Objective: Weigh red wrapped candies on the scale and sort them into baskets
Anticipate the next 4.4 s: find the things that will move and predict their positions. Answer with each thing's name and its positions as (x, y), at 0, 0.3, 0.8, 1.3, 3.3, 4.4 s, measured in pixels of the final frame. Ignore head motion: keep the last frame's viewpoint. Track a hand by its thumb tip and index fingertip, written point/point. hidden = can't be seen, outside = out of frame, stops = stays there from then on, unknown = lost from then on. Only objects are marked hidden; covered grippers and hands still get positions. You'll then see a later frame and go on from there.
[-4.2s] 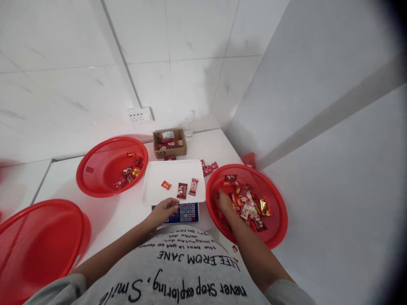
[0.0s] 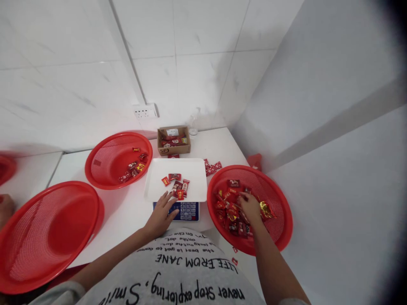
small red wrapped candy: hidden (244, 194) (169, 205) (163, 192) stops
left hand: (176, 210)/(178, 200) (175, 211)/(178, 204) (172, 209)/(171, 213) (165, 192)/(165, 187) (162, 218)/(166, 217) (172, 209)/(171, 218)
right hand: (240, 196)/(237, 193) (242, 193)/(240, 191) (171, 209)/(172, 207) (191, 213)/(193, 212) (226, 215)/(223, 211) (178, 221)/(179, 215)

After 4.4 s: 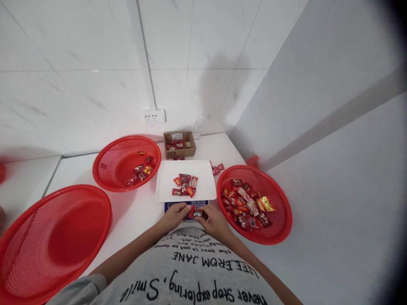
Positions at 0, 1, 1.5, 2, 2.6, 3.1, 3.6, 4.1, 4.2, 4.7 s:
large red plastic basket: (56, 242) (35, 252) hidden hidden (111, 227) stops
red plastic basket with label: (127, 164) (91, 165) (78, 167) stops
small orange-red candy: (177, 181) (177, 181) (177, 181) (177, 181) (177, 181) (177, 181) (177, 181) (173, 181) (171, 180) (130, 204)
small red wrapped candy: (177, 191) (177, 191) (177, 191) (177, 191) (177, 191) (167, 190) (146, 196) (123, 202) stops
dark red and white candy: (196, 213) (223, 208) (222, 208) (221, 209) hidden hidden hidden hidden hidden hidden
left hand: (190, 205)/(189, 214) (102, 187)/(89, 189) unknown
right hand: (196, 216)/(196, 212) (219, 209)/(219, 206) (220, 210)/(220, 207) (219, 211)/(218, 207) (219, 213)/(223, 201) stops

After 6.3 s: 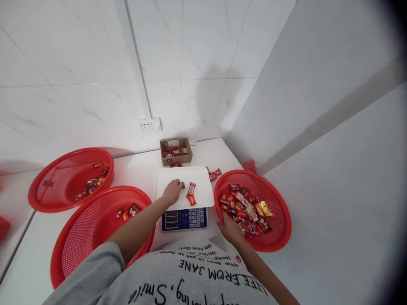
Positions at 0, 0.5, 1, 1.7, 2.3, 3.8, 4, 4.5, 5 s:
dark red wrapped candy: (181, 185) (155, 210) (123, 239) stops
long red and white candy: (191, 188) (191, 188) (191, 188) (189, 192) (172, 208) (141, 207) stops
orange-red wrapped candy: (191, 199) (192, 201) (181, 206) (159, 212) (144, 216) stops
red polka-dot packet: hidden hidden hidden hidden hidden (218, 164) (213, 160) (210, 150) (192, 159)
left hand: (179, 188)/(184, 186) (141, 213)/(138, 204) (181, 206)/(184, 206) (128, 214)/(127, 212) (179, 207)/(182, 208) (189, 200)/(185, 208) (189, 197)/(186, 203) (190, 190)/(189, 197) (183, 178)/(193, 181)
right hand: (219, 221)/(221, 209) (193, 206)/(192, 199) (182, 209)/(179, 204) (192, 196)/(185, 192) (178, 217)/(173, 208) unknown

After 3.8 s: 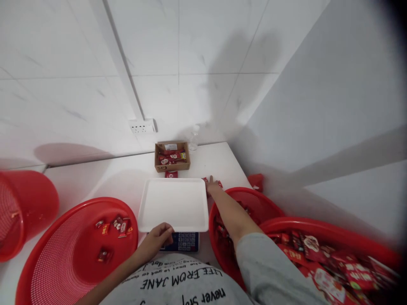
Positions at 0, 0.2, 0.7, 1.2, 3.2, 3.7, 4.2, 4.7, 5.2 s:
red polka-dot packet: (216, 184) (211, 178) (208, 168) (168, 209) (166, 213) (164, 220) (166, 222) (165, 227) (165, 232)
red polka-dot packet: hidden hidden (211, 196) (211, 196) (166, 220) (165, 222) (165, 223) (165, 225) (165, 228)
left hand: (175, 229)/(172, 235) (176, 223)/(174, 229) (178, 215)/(178, 221) (172, 198)/(183, 204) (165, 205)/(175, 207) (164, 208)/(173, 210) (165, 209)/(174, 211) (165, 212)/(173, 214) (165, 214)/(173, 215)

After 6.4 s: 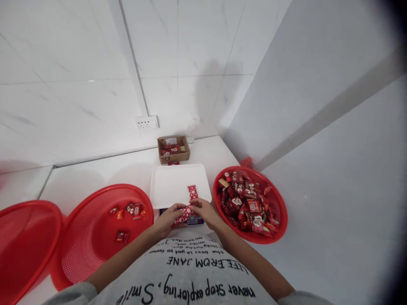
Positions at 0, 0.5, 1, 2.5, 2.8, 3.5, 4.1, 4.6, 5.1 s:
red polka-dot packet: (180, 218) (178, 207) (174, 194) (175, 192) (175, 192) (175, 192) (175, 192) (175, 192) hidden
red polka-dot packet: (187, 212) (193, 198) (184, 195) stops
large dark red snack packet: hidden hidden hidden hidden hidden (256, 192) (200, 213) (189, 204) (185, 184)
bunch of red snack packets: hidden hidden hidden hidden hidden (268, 195) (215, 216) (207, 211) (209, 207)
left hand: (185, 211)/(185, 206) (178, 204)/(176, 197) (177, 199)/(176, 190) (182, 208)/(180, 198) (182, 208)/(181, 199) (185, 210)/(183, 202) (199, 210)/(200, 202) (192, 202)/(193, 198) (186, 181)/(183, 182)
right hand: (189, 207)/(189, 203) (196, 202)/(199, 195) (228, 204)/(230, 193) (245, 197)/(248, 190) (235, 201)/(235, 190) (266, 192)/(264, 191) (208, 199)/(206, 201) (199, 204)/(200, 202) (204, 200)/(206, 200)

